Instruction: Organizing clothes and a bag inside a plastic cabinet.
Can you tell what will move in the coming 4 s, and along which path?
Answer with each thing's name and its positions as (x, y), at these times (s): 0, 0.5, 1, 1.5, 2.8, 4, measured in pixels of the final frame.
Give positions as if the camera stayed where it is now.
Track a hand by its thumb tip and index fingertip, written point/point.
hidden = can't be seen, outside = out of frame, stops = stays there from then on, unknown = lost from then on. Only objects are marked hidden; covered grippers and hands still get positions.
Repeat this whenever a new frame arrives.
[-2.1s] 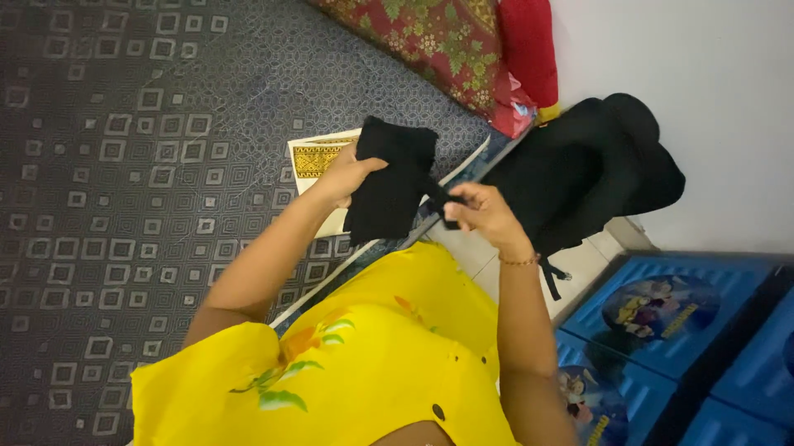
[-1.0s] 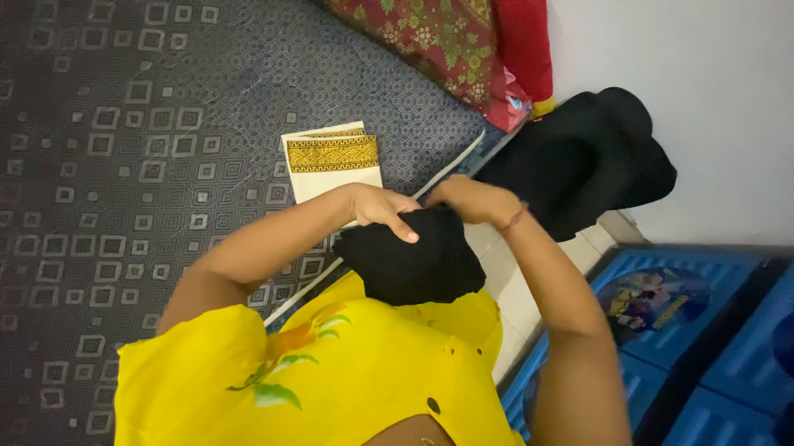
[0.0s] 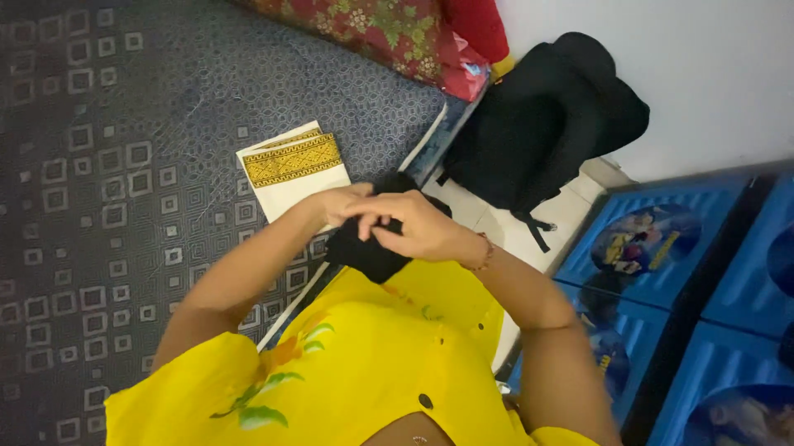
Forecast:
folded black garment: (378, 235) (378, 180) (389, 181) (379, 167) (311, 154) (346, 171)
left hand: (379, 210)/(385, 211) (375, 178)/(378, 164) (380, 178)/(381, 169) (348, 194)/(357, 167) (366, 204)/(350, 155) (306, 184)/(306, 169)
right hand: (374, 231)/(351, 221) (409, 213)/(423, 215) (395, 214)/(408, 215) (418, 173)/(418, 163) (372, 166)/(369, 150) (317, 171)/(316, 151)

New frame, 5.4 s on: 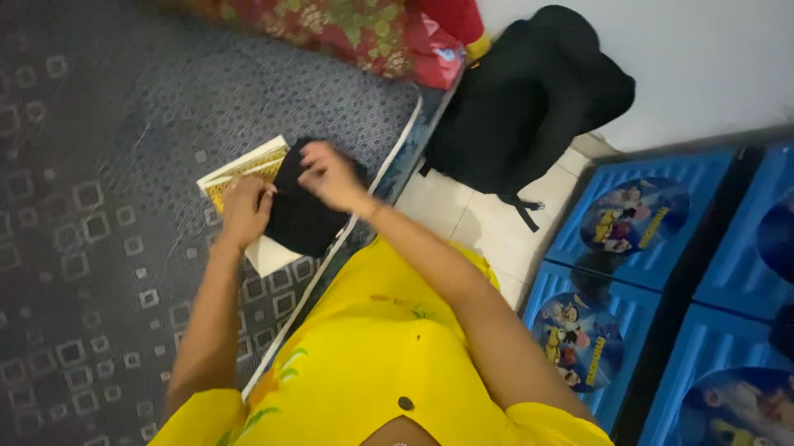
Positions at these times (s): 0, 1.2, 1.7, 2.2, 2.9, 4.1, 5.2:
folded black garment: (310, 201) (329, 191) (329, 191) (329, 191) (329, 191) (314, 169) (369, 228)
black backpack: (527, 105) (508, 184) (497, 192) (496, 214) (528, 166) (518, 95) (518, 95)
left hand: (271, 194)/(271, 188) (515, 193)/(548, 146) (501, 130)/(514, 115) (481, 193)/(509, 179) (516, 135)/(530, 116) (276, 164)/(270, 150) (245, 227)/(215, 233)
right hand: (311, 172)/(313, 149) (458, 233)/(453, 226) (476, 271)/(484, 243) (499, 285)/(504, 258) (606, 137)/(612, 125) (444, 193)/(453, 171) (396, 229)/(383, 216)

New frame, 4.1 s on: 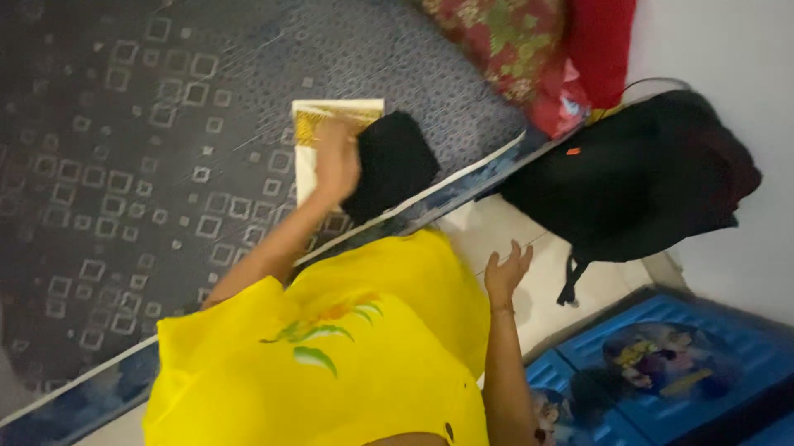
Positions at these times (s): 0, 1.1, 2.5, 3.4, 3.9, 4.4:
folded black garment: (390, 165) (407, 247) (442, 336) outside outside hidden
left hand: (358, 139)/(360, 124) (297, 179)/(269, 170) (423, 260)/(451, 265) outside outside unknown
right hand: (495, 252)/(517, 238) (431, 263)/(426, 243) (465, 399)/(498, 349) outside unknown

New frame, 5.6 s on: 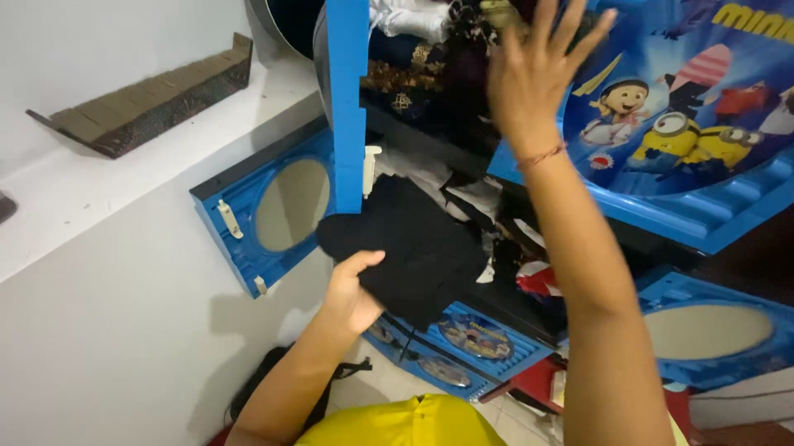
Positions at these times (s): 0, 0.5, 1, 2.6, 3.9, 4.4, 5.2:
folded black garment: (407, 250) (375, 231) (422, 214) (465, 10) hidden hidden hidden
blue Minions cabinet door with oval panel: (682, 105) (748, 140) outside stops
folded pale lavender garment: hidden (678, 49) (678, 49) (678, 49) (696, 64) (732, 35) outside
left hand: (375, 256)/(399, 247) (352, 240)/(372, 223) (380, 200)/(419, 192) outside (520, 28)/(503, 18) (596, 74)/(611, 22) unknown
right hand: (510, 55)/(509, 21) (603, 237)/(622, 216) unknown

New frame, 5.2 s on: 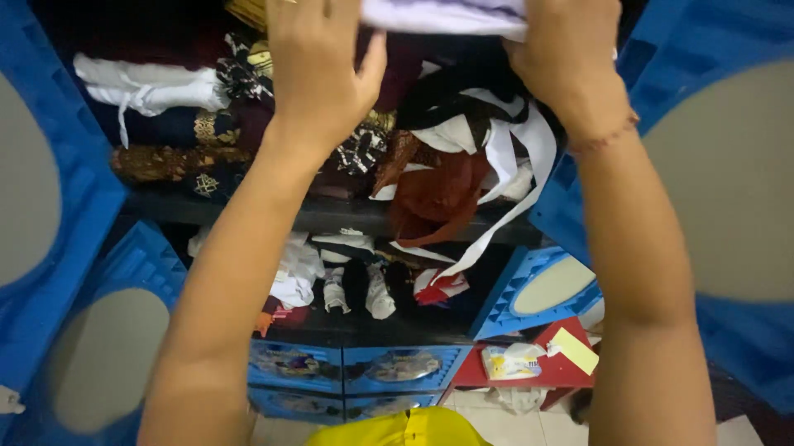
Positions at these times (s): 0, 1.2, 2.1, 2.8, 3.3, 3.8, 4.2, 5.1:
folded pale lavender garment: (447, 15) (494, 35) hidden (491, 46) stops
white cloth with long ties: (521, 149) (511, 176) (560, 114) (610, 226) (641, 298) (597, 324) (485, 281) (322, 338)
right hand: (521, 27)/(526, 8) (511, 135)/(526, 96) (585, 56)/outside unknown

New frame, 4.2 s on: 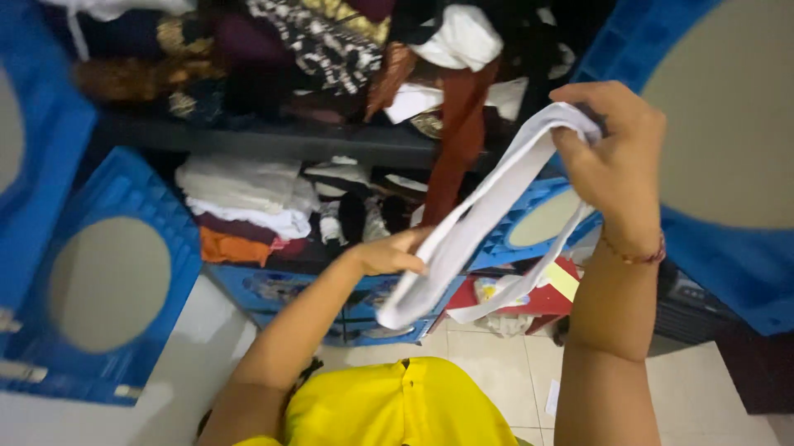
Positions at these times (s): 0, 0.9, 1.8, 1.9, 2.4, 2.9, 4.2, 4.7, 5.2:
white cloth with long ties: (484, 211) (316, 269) (298, 288) (321, 278) (330, 307) (281, 334) (352, 319) (387, 298) (397, 195)
left hand: (424, 273)/(448, 233) (232, 311)/(300, 281) (311, 301)/(310, 279) (331, 310)/(329, 291) (286, 328)/(306, 317) (204, 364)/(275, 301) (333, 326)/(337, 270) (381, 276)/(374, 266) (408, 206)/(400, 176)
right hand: (567, 132)/(562, 102) (344, 306)/(338, 289) (341, 294)/(325, 285) (329, 293)/(311, 283) (324, 378)/(300, 353) (323, 345)/(319, 333) (363, 340)/(350, 323) (386, 319)/(382, 297) (415, 238)/(447, 192)

